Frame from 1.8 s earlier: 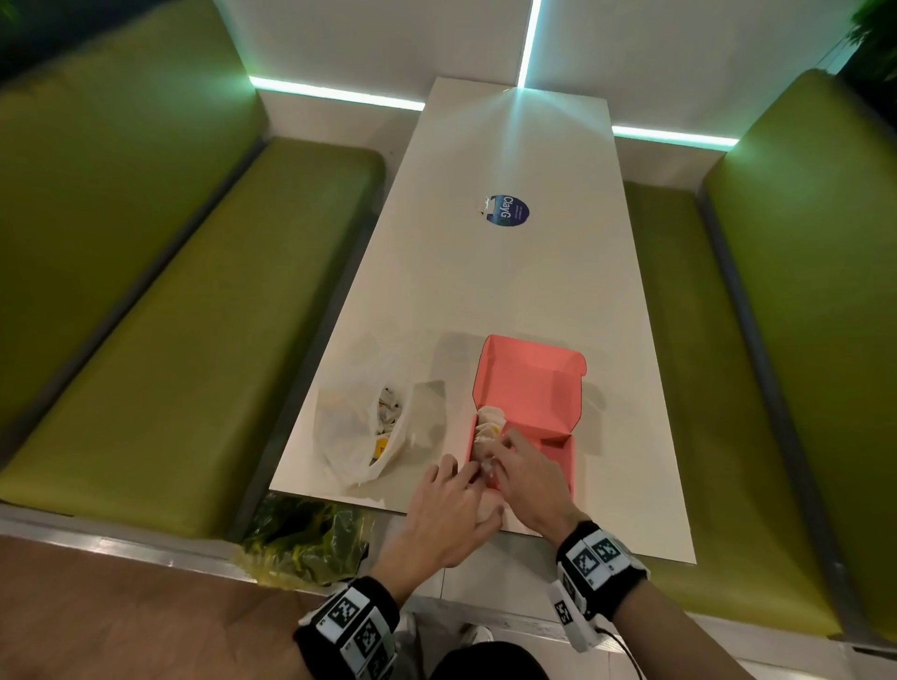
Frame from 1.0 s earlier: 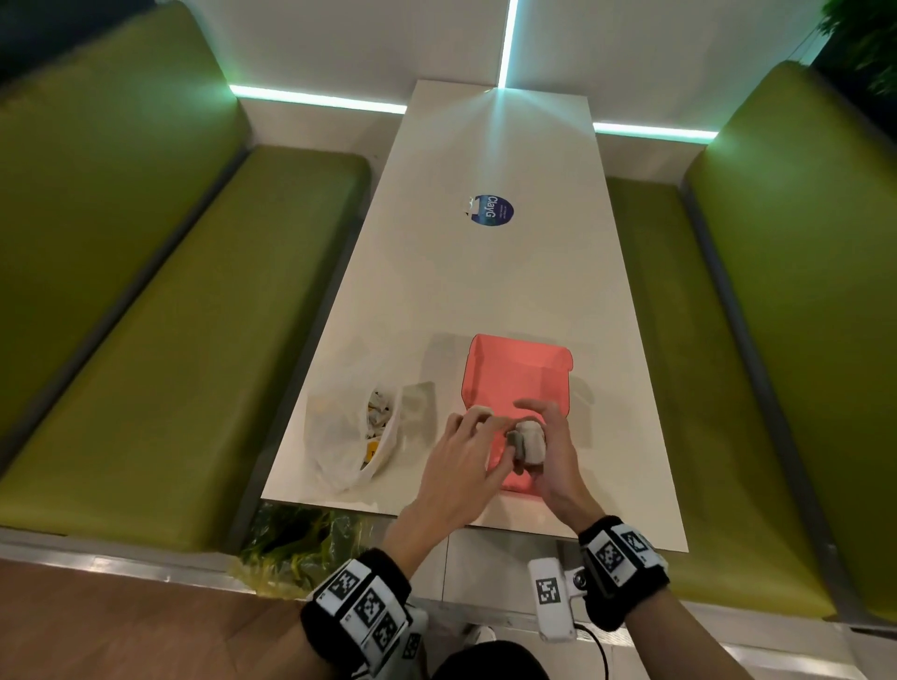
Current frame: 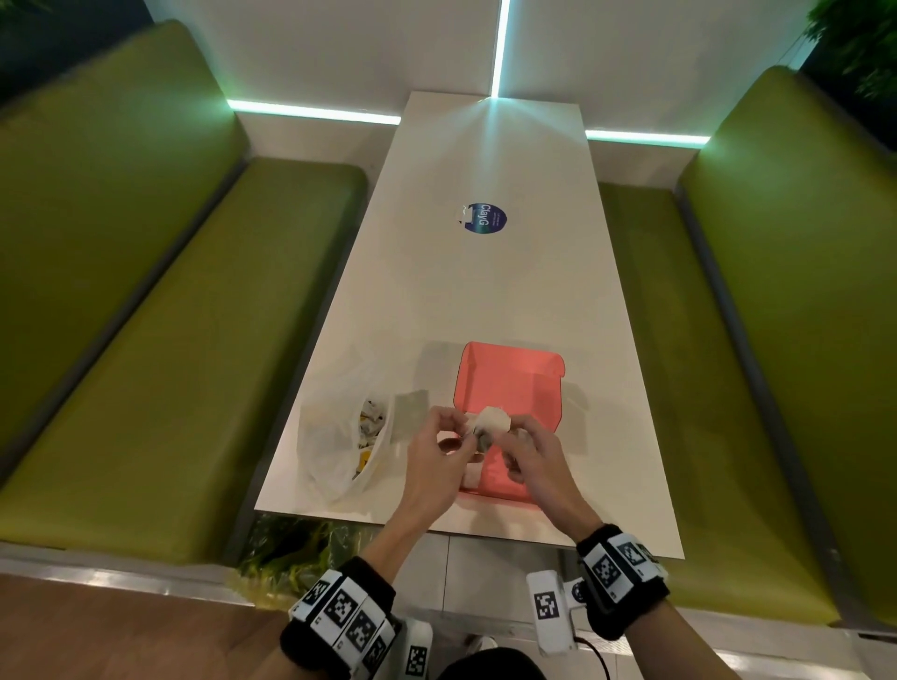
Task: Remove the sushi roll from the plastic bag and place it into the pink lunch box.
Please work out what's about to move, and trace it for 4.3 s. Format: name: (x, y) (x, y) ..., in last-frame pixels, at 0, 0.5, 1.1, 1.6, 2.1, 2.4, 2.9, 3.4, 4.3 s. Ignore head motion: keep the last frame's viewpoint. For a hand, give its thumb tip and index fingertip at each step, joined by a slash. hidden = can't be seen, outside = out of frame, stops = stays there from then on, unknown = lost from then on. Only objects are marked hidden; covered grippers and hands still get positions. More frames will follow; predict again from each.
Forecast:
pale tea-bag-like roll: (489, 425) (482, 421) (479, 458) (474, 381) (478, 414) (494, 426) (496, 424) (494, 431) (479, 463)
small pouch roll with yellow tag: hidden (514, 446) (563, 385) (548, 403) (532, 423) (543, 377) (541, 391) (539, 406) hidden
left hand: (472, 435)/(467, 423) (475, 422)/(471, 427) (470, 456)/(473, 450) (472, 404)/(472, 364) (469, 437)/(484, 421) (476, 446)/(493, 424) (480, 447)/(500, 413) (478, 448)/(502, 422) (473, 462)/(469, 444)
right hand: (496, 431)/(493, 433) (485, 442)/(481, 439) (526, 378)/(524, 388) (485, 431)/(478, 440) (495, 424)/(494, 437) (502, 387)/(500, 395) (501, 418)/(497, 427) (498, 410)/(491, 397) (484, 450)/(483, 456)

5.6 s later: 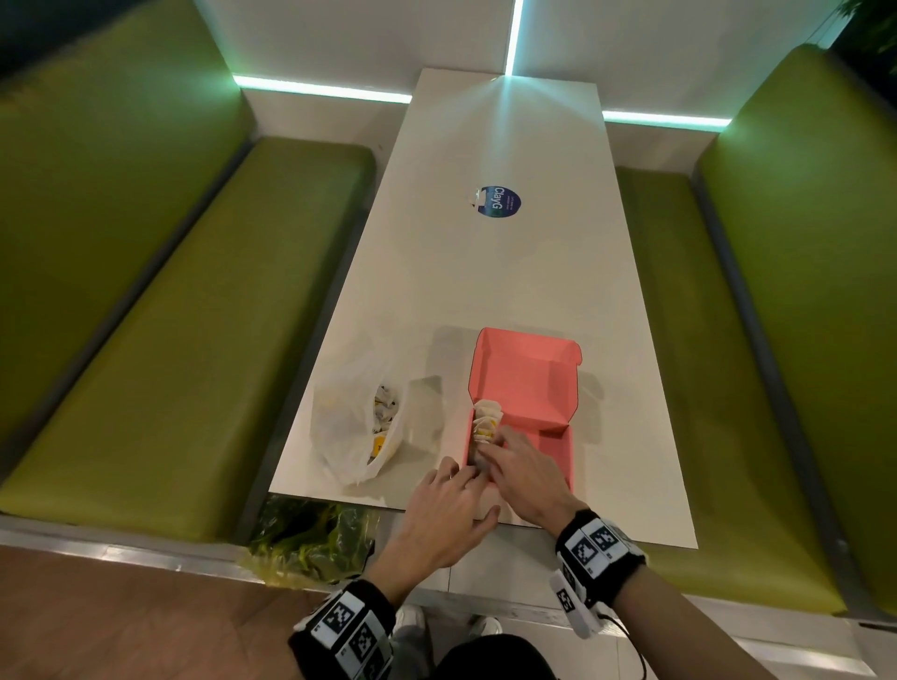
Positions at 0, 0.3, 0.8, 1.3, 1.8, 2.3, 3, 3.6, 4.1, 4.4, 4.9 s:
small pouch roll with yellow tag: hidden (520, 442) (524, 422) (515, 417) (535, 411) (499, 419) (495, 419) (488, 413) (489, 416) (486, 411) (483, 407)
left hand: (500, 506)/(489, 481) (503, 484)/(497, 460) (517, 410)/(517, 417) (501, 397)/(509, 403) (513, 412)/(513, 415) (490, 404)/(493, 411) (482, 411)/(487, 418) (474, 417)/(470, 411) (484, 422)/(476, 416) (480, 414)/(478, 410) (482, 415)/(479, 405)
right hand: (481, 459)/(481, 460) (514, 423)/(502, 415) (528, 402)/(509, 417) (519, 422)/(512, 423) (535, 405)/(532, 415) (517, 428)/(532, 400) (499, 436)/(500, 453) (509, 441)/(492, 435) (507, 446)/(492, 444) (498, 448)/(482, 432) (485, 487)/(466, 445)

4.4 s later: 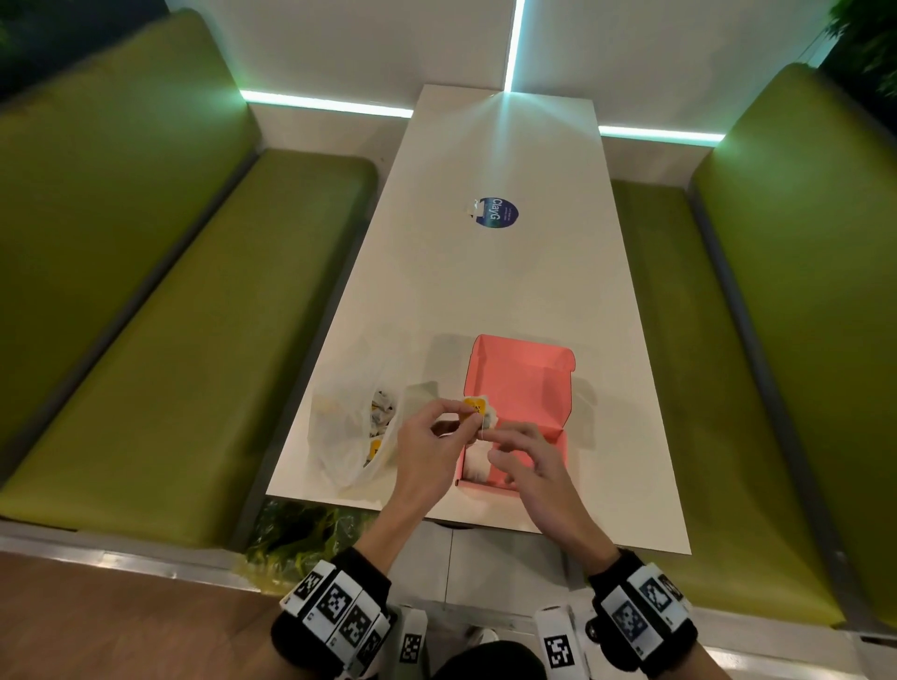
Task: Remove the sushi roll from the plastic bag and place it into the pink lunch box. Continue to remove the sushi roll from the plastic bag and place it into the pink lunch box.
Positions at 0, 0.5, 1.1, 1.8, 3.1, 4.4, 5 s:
small pouch roll with yellow tag: (479, 414) (477, 410) (491, 440) (516, 449) (504, 432) (493, 428) (493, 428)
translucent plastic bag: (356, 429) (356, 429) (356, 429) (356, 429) (356, 429) (335, 422) (338, 420)
left hand: (475, 417)/(473, 413) (477, 418)/(473, 408) (501, 452)/(490, 428) (480, 448)/(461, 426) (473, 468)/(458, 438) (341, 382)/(342, 401) (356, 397)/(348, 392)
right hand: (491, 450)/(476, 434) (478, 489)/(459, 446) (496, 433)/(496, 437) (523, 450)/(518, 448) (516, 444)/(531, 438) (354, 425)/(359, 397) (357, 426)/(362, 413)

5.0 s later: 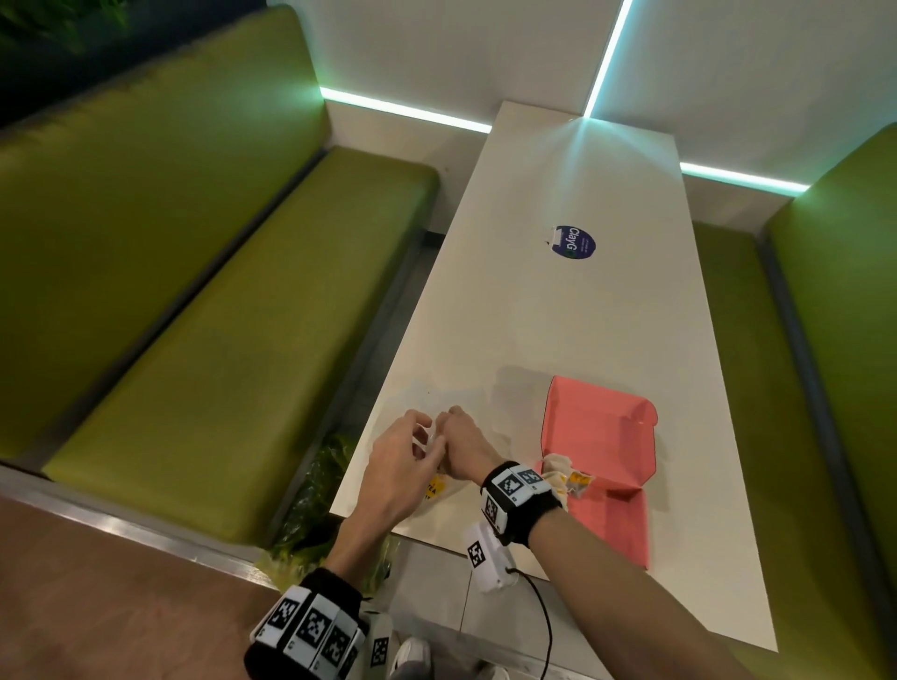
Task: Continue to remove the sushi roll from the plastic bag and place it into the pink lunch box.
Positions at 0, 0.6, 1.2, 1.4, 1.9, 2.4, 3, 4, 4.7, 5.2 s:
translucent plastic bag: (423, 451) (447, 452) (457, 452) stops
bunch of pale pouch rolls: hidden hidden hidden (477, 432) (503, 440) (539, 425) (556, 399) (635, 498) (637, 479) (705, 469)
pale tea-bag-like roll: hidden hidden hidden hidden hidden hidden (519, 431) (536, 400) (568, 444) (622, 473)
left hand: (443, 430)/(433, 422) (450, 418)/(447, 410) (456, 431)/(456, 417) (454, 436)/(453, 420) (460, 442)/(455, 416) (460, 452)/(450, 422) (533, 439)/(510, 393) (543, 403)/(553, 382) (583, 451)/(575, 434) (603, 468)/(626, 444)
right hand: (431, 454)/(435, 441) (470, 449)/(464, 458) (477, 452)/(476, 450) (464, 442)/(459, 437) (487, 431)/(492, 426) (520, 417)/(521, 420) (531, 394)/(530, 399) (623, 487)/(613, 492) (600, 439)/(597, 454) (656, 435)/(661, 449)

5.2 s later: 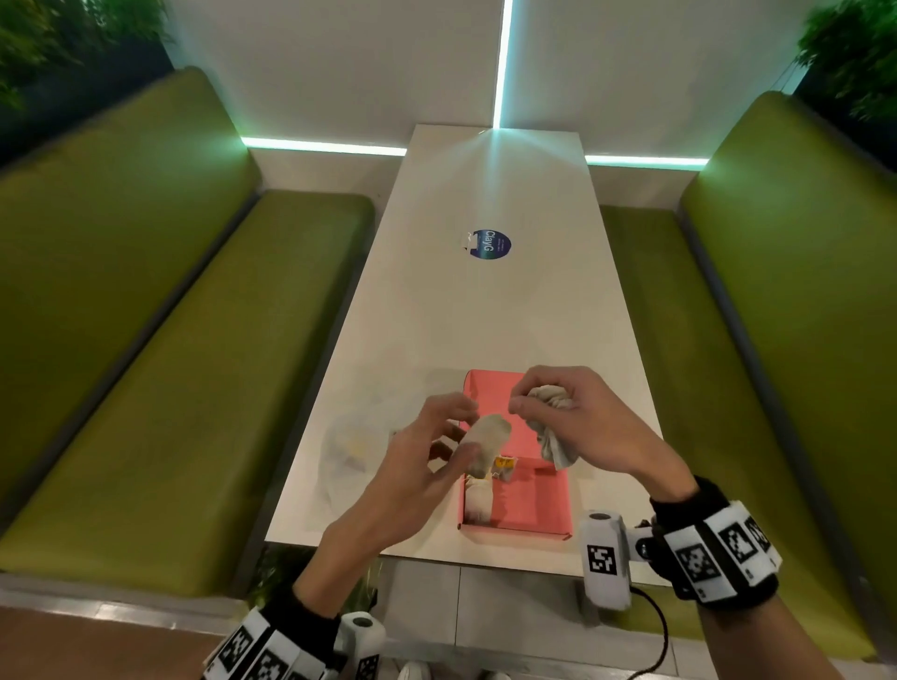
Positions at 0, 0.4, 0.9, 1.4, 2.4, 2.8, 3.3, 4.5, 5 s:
bunch of pale pouch rolls: (554, 425) (519, 446) (543, 476) (543, 507) hidden hidden hidden (543, 473) (538, 483)
pale tea-bag-like roll: (485, 443) (479, 406) (486, 448) (495, 474) (486, 495) (478, 507) (478, 503) hidden hidden
left hand: (473, 442)/(480, 415) (471, 418)/(477, 389) (467, 468)/(488, 450) (480, 492)/(499, 464) (467, 509)/(462, 491) (471, 522)/(473, 510) (486, 544)/(485, 511) (532, 488)/(530, 476) (533, 478)/(533, 473)
right hand: (511, 403)/(515, 414) (488, 421)/(486, 430) (502, 462)/(502, 468) (509, 485)/(500, 485) (489, 483)/(489, 484) (477, 500)/(473, 502) (484, 494)/(473, 482) (528, 447)/(526, 455) (530, 445)/(520, 464)

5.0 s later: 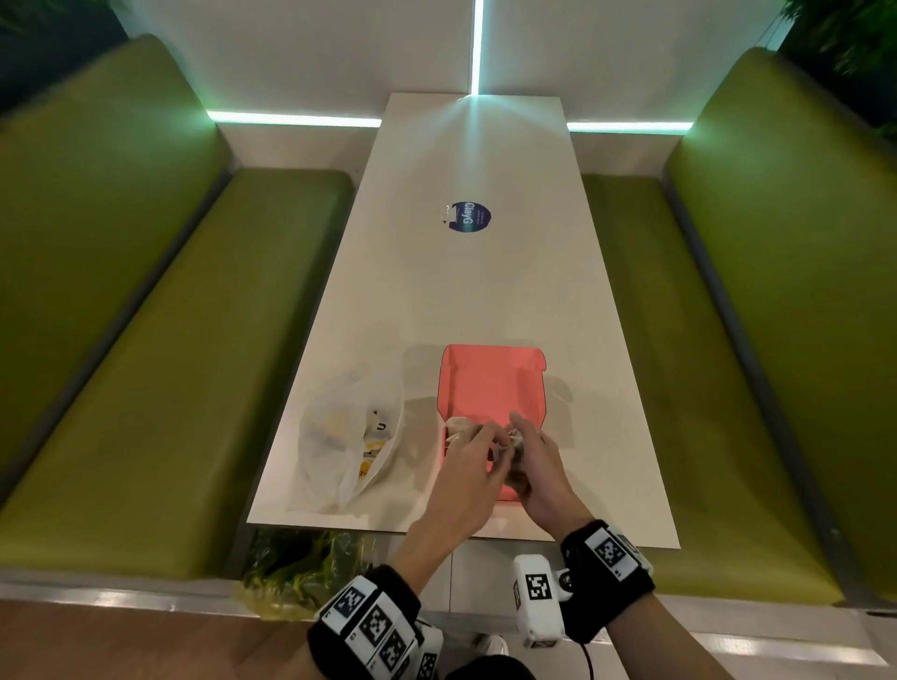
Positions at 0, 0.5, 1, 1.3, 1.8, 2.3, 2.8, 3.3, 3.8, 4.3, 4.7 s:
bunch of pale pouch rolls: (516, 453) (526, 469) (520, 453) (513, 452) (511, 458) (514, 468) (498, 447) (493, 479) (501, 472) (519, 455) (500, 453)
small pouch roll with yellow tag: hidden (509, 440) (476, 426) (468, 434) (463, 432) (453, 431) (456, 422) (456, 423) (462, 415) (455, 411) (456, 410)
left hand: (509, 449)/(510, 444) (494, 417)/(492, 426) (460, 417)/(458, 405) (460, 428)/(457, 420) (465, 439)/(446, 434) (443, 431)/(452, 433) (457, 422)/(454, 422) (448, 430)/(451, 429) (451, 428)/(454, 416) stops
right hand: (507, 417)/(498, 435) (513, 420)/(512, 435) (501, 422)/(502, 410) (487, 436)/(490, 437) (481, 449)/(483, 446) (499, 471)/(486, 461) (471, 438)/(468, 429) (467, 464)/(466, 470) (474, 454)/(474, 457) (487, 444)/(499, 439) (475, 435)/(473, 434)

